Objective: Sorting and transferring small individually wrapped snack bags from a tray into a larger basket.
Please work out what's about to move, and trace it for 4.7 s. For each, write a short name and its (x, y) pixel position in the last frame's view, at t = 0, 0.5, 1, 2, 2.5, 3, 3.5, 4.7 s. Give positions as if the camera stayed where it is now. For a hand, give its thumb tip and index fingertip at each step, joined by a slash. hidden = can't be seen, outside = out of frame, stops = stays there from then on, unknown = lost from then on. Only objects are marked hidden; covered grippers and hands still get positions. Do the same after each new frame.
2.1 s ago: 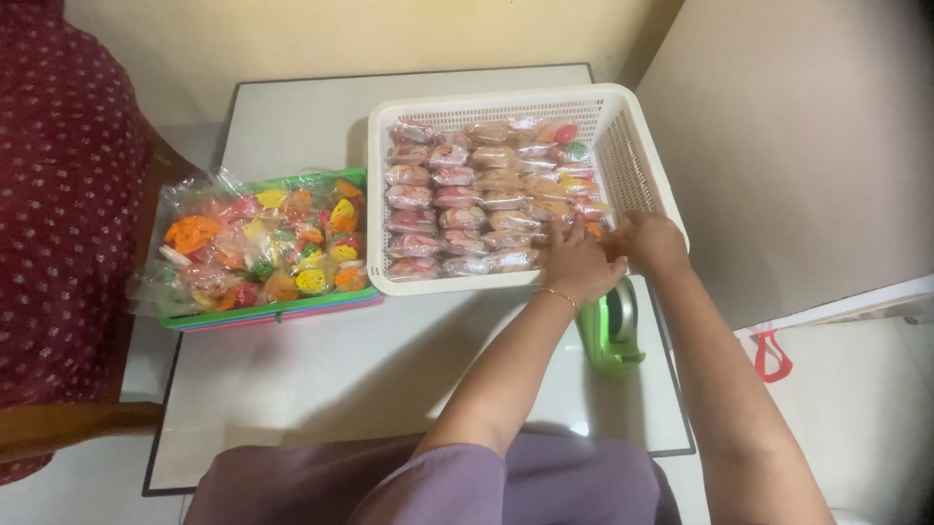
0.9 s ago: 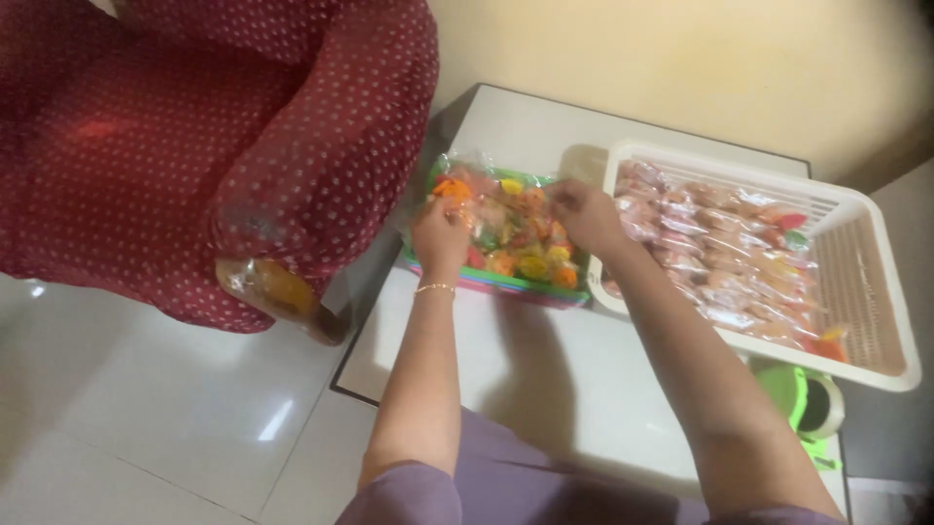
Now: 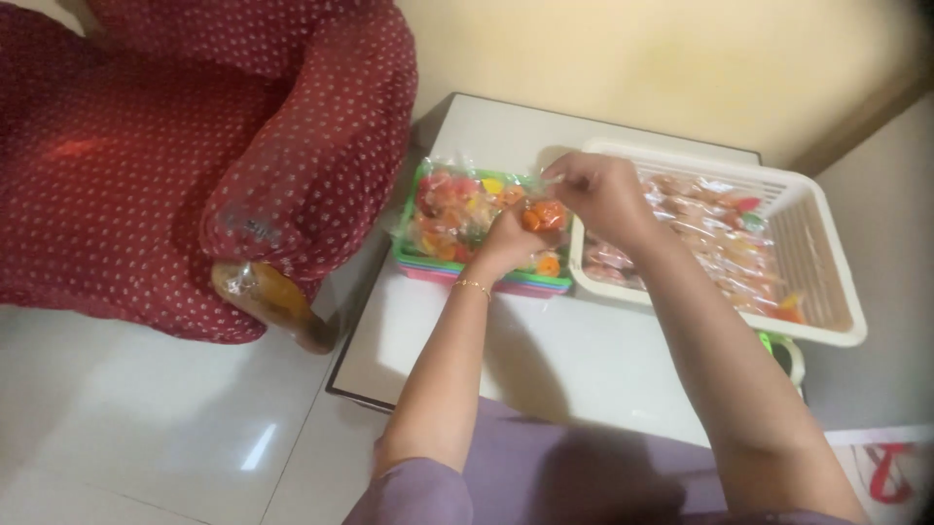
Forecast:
clear bag of orange and pink snacks: (544, 214) (653, 275) (662, 264) (674, 283) (674, 270) (667, 297) (642, 292) (665, 296)
left hand: (559, 243)/(548, 210) (663, 307)/(655, 245) (665, 301)/(649, 251) (672, 293)/(656, 257) (662, 307)/(653, 263) (651, 268)/(648, 262) (624, 234)/(627, 236) (671, 320)/(658, 279)
right hand: (564, 196)/(549, 178) (670, 282)/(667, 247) (687, 246)/(688, 242) (675, 249)/(680, 236) (688, 249)/(692, 236) (673, 254)/(678, 255) (659, 264)/(657, 257) (669, 264)/(667, 255)

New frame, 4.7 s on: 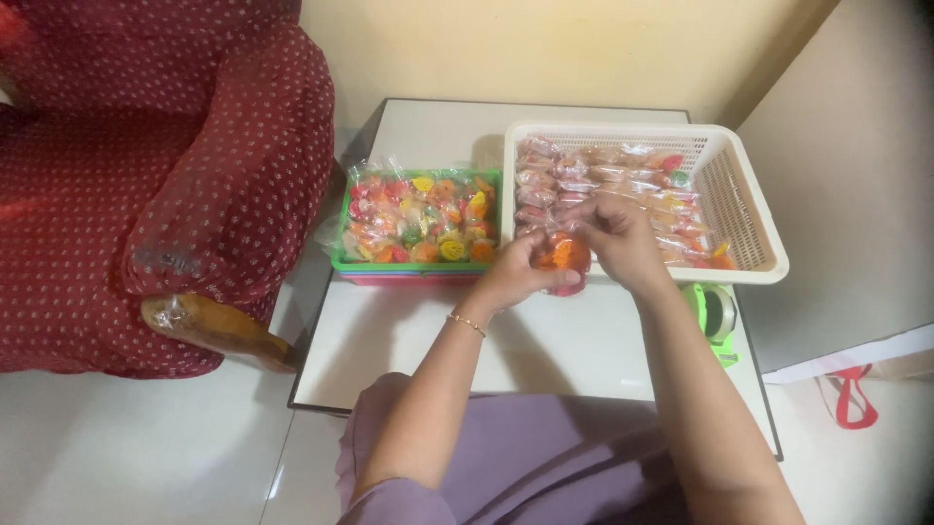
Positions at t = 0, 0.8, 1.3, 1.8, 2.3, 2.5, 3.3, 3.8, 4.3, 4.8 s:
left hand: (578, 281)/(567, 244) (541, 221)/(545, 212) (530, 214)/(540, 244) (537, 219)/(538, 217) (527, 209)/(529, 207) (520, 208)/(524, 207) (557, 232)/(551, 226) (557, 230)/(550, 225) (570, 245)/(566, 234) (571, 246)/(564, 229)
right hand: (572, 228)/(568, 219) (553, 246)/(552, 227) (561, 222)/(564, 227) (577, 212)/(575, 218) (586, 211)/(578, 221) (590, 211)/(579, 221) (578, 223)/(580, 228) (582, 219)/(585, 226) (582, 241)/(578, 232) (596, 226)/(586, 216)

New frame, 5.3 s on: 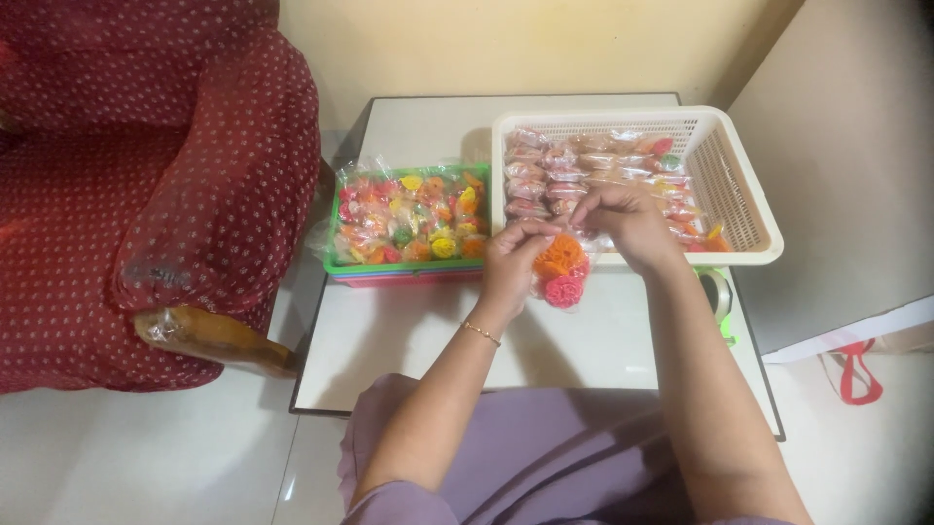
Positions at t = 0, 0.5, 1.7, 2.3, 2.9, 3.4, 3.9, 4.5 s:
clear bag of orange and pink snacks: (560, 264) (561, 270) (541, 248) (533, 263) (522, 260) (523, 260) (530, 254) (535, 263)
left hand: (559, 237)/(563, 229) (563, 236)/(558, 232) (530, 221)/(523, 220) (531, 215)/(525, 207) (512, 211)/(512, 203) (517, 213)/(516, 207) (526, 222)/(522, 210) (536, 226)/(532, 210)
right hand: (585, 213)/(575, 214) (575, 222)/(564, 220) (540, 217)/(543, 212) (535, 233)/(537, 238) (530, 238)/(525, 220) (530, 243)/(528, 230) (537, 235)/(535, 223) (545, 228)/(542, 215)

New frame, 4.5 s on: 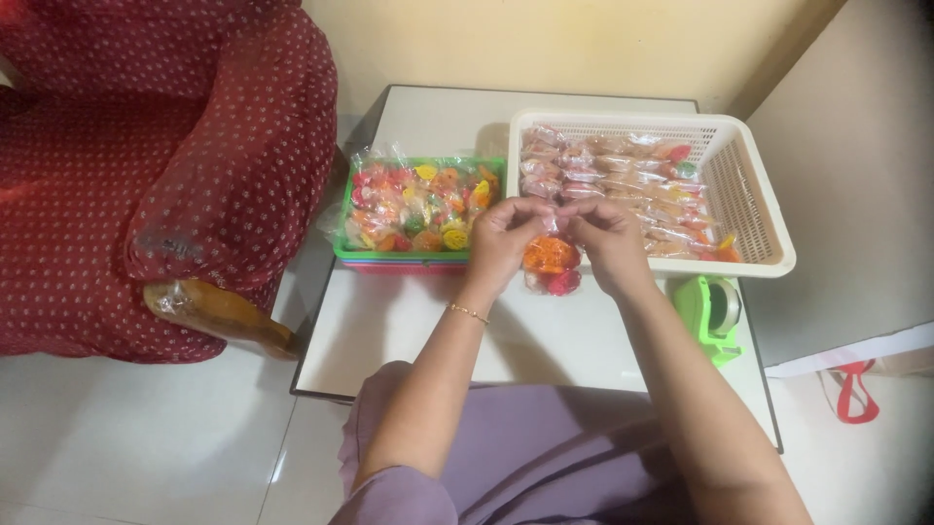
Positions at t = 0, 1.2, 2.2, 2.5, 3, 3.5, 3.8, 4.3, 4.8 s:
clear bag of orange and pink snacks: (550, 258) (552, 256) (555, 249) (556, 250) (551, 247) (557, 237) (554, 229) (560, 232) (565, 231)
left hand: (554, 222)/(552, 205) (553, 220)/(550, 207) (555, 220)/(551, 204) (554, 224)/(547, 216) (548, 220)/(544, 212) (544, 216)/(544, 209) (527, 198)/(539, 184) (545, 203)/(543, 197) (558, 198)/(553, 191)
right hand: (562, 224)/(560, 211) (561, 229)/(561, 223) (564, 220)/(560, 207) (568, 225)/(560, 214) (557, 226)/(558, 217) (564, 216)/(568, 206) (567, 210)/(573, 201) (558, 214)/(566, 205) (582, 197)/(574, 194)

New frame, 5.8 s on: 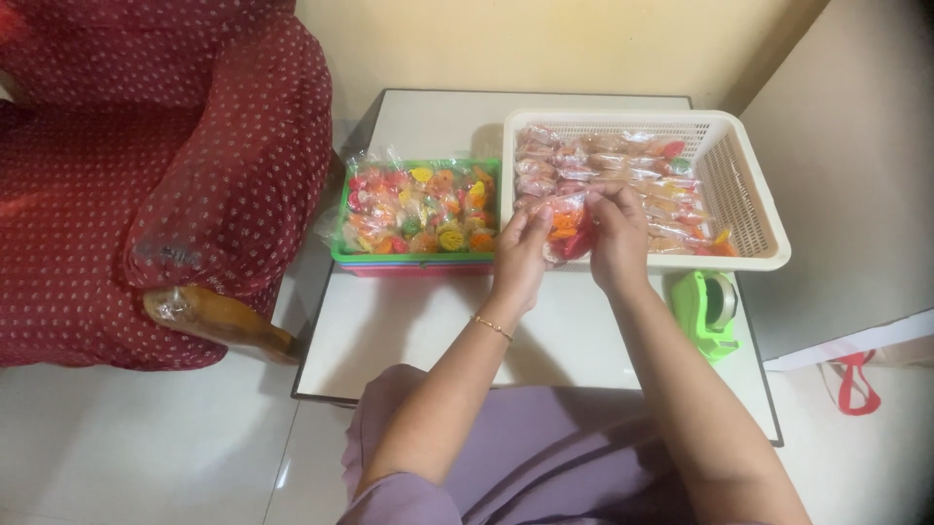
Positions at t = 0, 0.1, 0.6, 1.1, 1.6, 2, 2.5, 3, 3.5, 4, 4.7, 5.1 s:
clear bag of orange and pink snacks: (566, 227) (567, 226) (566, 224) (609, 246) (673, 287) (669, 284) (672, 284) (682, 287) (679, 285) (669, 266) (603, 225) (593, 222)
left hand: (546, 209)/(548, 202) (548, 207)/(549, 202) (545, 202)/(545, 194) (592, 218)/(591, 209) (660, 261)/(664, 254) (657, 259)/(661, 251) (659, 258)/(661, 251) (673, 262)/(677, 254) (668, 258)/(670, 251) (659, 247)/(661, 236) (593, 218)/(591, 203) (582, 223)/(579, 201)
right hand: (597, 192)/(594, 190) (604, 187)/(594, 191) (583, 183)/(585, 172) (735, 261)/(736, 264) (716, 322)/(726, 325) (725, 322)/(734, 324) (722, 346)/(730, 348) (722, 347)/(721, 345) (722, 345)/(724, 347) (729, 281)/(729, 279) (616, 233)/(634, 205) (596, 214)/(618, 200)

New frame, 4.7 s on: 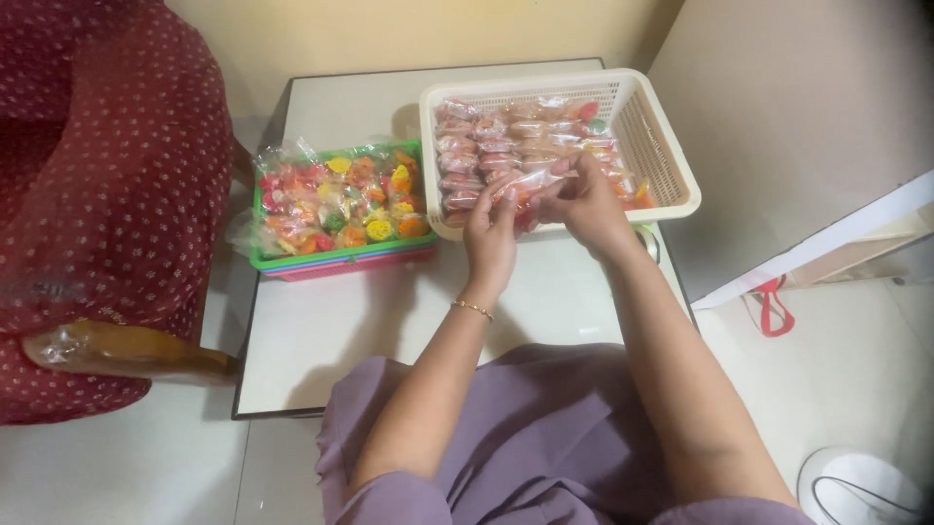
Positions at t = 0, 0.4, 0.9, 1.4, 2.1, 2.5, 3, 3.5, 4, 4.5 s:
clear bag of orange and pink snacks: (527, 194) (517, 192) (498, 189) (484, 181) (497, 172) (488, 179) (487, 178) (488, 177) (613, 162) (646, 154)
left hand: (516, 188)/(513, 173) (505, 194)/(500, 172) (489, 188)/(483, 168) (472, 180)/(464, 162) (494, 189)/(458, 157) (505, 198)/(479, 176) (492, 194)/(477, 180) (496, 194)/(475, 174) (601, 179)/(587, 149) (630, 197)/(627, 175)
right hand: (541, 200)/(555, 171) (518, 184)/(538, 168) (505, 178)/(526, 174) (500, 185)/(518, 183) (503, 198)/(508, 179) (489, 216)/(488, 176) (481, 211)/(488, 187) (502, 199)/(521, 150) (619, 181)/(635, 157) (645, 160)/(652, 135)

